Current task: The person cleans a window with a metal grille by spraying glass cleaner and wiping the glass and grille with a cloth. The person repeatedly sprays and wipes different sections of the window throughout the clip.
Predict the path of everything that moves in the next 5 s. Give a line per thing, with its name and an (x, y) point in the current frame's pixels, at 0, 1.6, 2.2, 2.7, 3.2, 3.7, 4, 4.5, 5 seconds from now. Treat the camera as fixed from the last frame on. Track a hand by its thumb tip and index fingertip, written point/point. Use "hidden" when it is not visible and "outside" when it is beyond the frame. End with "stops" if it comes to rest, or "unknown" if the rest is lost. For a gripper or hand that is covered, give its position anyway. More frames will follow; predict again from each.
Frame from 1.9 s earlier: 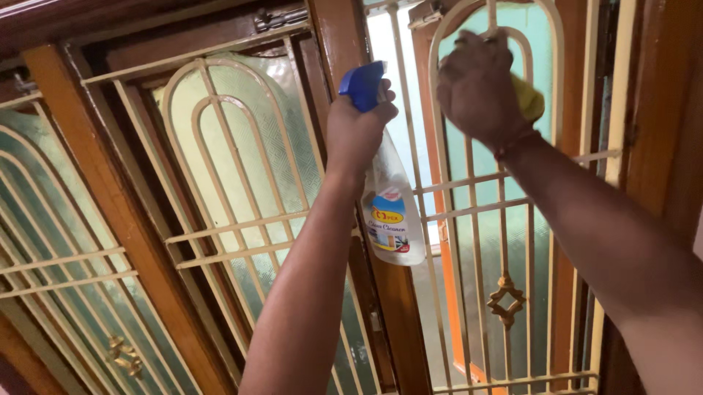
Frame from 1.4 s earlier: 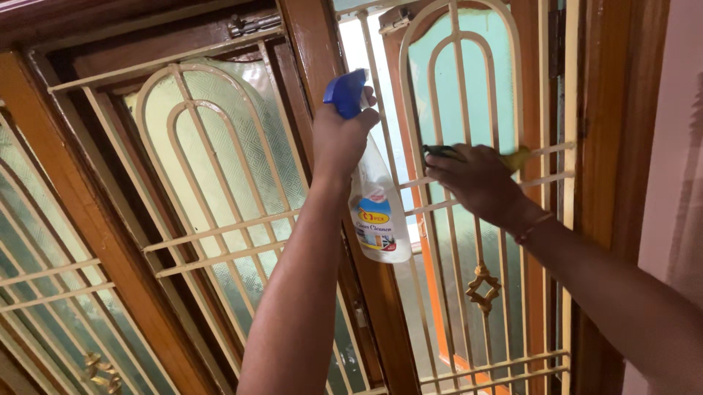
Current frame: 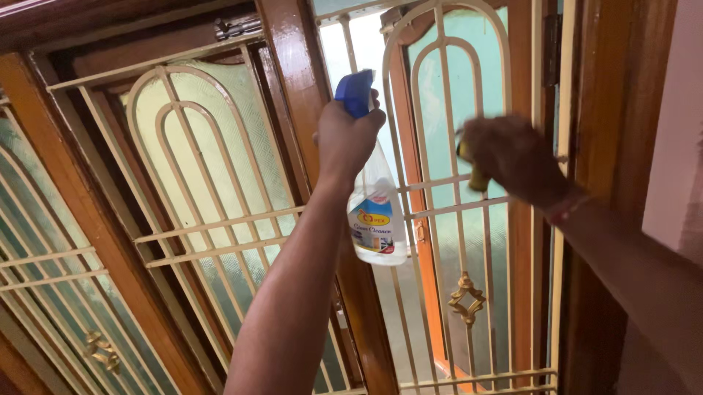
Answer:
clear spray bottle with blue trigger: (371, 184) (429, 186) (406, 202) (389, 203) (391, 220) (393, 225) (391, 227) (422, 246) (368, 232)
yellow and dark grey cloth: (476, 156) (498, 48) (528, 163) (415, 59) (449, 145) (425, 104) (443, 151) (418, 169) (388, 177)
left hand: (379, 116)/(377, 102) (445, 115)/(428, 94) (416, 136)/(395, 123) (394, 138)/(369, 101) (388, 153)/(366, 115) (387, 158)/(364, 120) (399, 155)/(371, 122) (415, 166)/(405, 148) (376, 152)/(360, 142)
right hand: (460, 150)/(461, 137) (477, 34)/outside (525, 144)/(518, 117) (399, 74)/(401, 23) (425, 174)/(409, 150) (411, 119)/(407, 86) (432, 181)/(420, 159) (402, 177)/(413, 143) (353, 219)/(377, 132)

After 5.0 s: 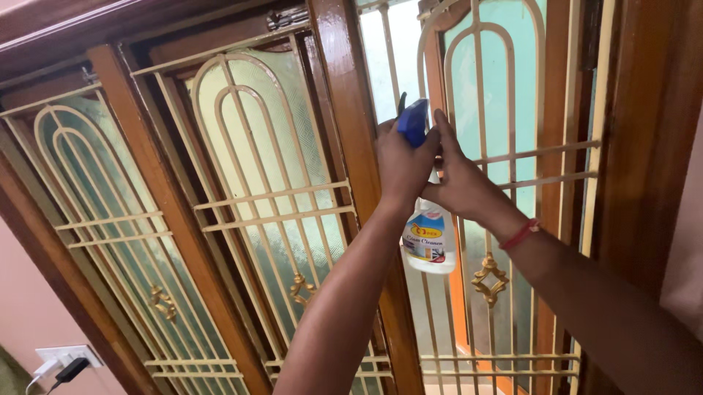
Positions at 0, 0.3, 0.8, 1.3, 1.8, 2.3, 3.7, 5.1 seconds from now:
clear spray bottle with blue trigger: (424, 201) (420, 200) (440, 209) (469, 204) (485, 211) (519, 175) (525, 201) (537, 211)
yellow and dark grey cloth: (445, 152) (429, 156) (403, 162) (415, 157) (444, 156) (478, 164) (412, 95) (418, 141)
left hand: (436, 129)/(421, 119) (430, 136)/(424, 128) (406, 151)/(404, 113) (413, 138)/(406, 142) (438, 130)/(445, 115) (451, 149)/(428, 125) (422, 109)/(420, 73) (428, 157)/(420, 132)
right hand: (412, 188)/(438, 110) (405, 177)/(420, 120) (417, 158)/(416, 136) (451, 144)/(453, 135) (467, 154)/(461, 137) (490, 136)/(491, 109) (494, 156)/(493, 152) (503, 160)/(501, 153)

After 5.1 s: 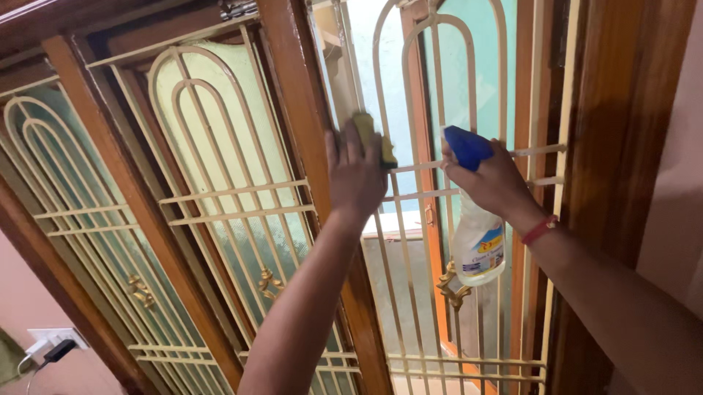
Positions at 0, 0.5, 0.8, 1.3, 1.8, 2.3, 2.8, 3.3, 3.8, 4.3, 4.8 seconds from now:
clear spray bottle with blue trigger: (478, 217) (482, 228) (491, 228) (495, 223) (524, 226) (532, 224) (524, 224) (523, 228) (530, 231) (529, 236) (531, 239)
yellow and dark grey cloth: (369, 140) (397, 160) (357, 184) (410, 169) (421, 166) (411, 188) (430, 179) (376, 188) (453, 178) (377, 191) (430, 200)
left hand: (379, 156)/(371, 131) (428, 196)/(436, 156) (365, 209)/(373, 173) (435, 201)/(441, 158) (453, 193)/(456, 165) (432, 217)/(430, 187) (446, 193)/(454, 157) (384, 205)/(388, 178) (462, 202)/(481, 169) (378, 203)/(379, 181) (434, 209)/(456, 188)
right hand: (445, 164)/(446, 156) (451, 180)/(445, 163) (450, 182)/(446, 165) (465, 176)/(461, 155) (497, 173)/(497, 149) (500, 171)/(503, 156) (493, 173)/(494, 153) (490, 180)/(491, 159) (499, 181)/(498, 155) (493, 189)/(491, 168) (491, 192)/(488, 175)

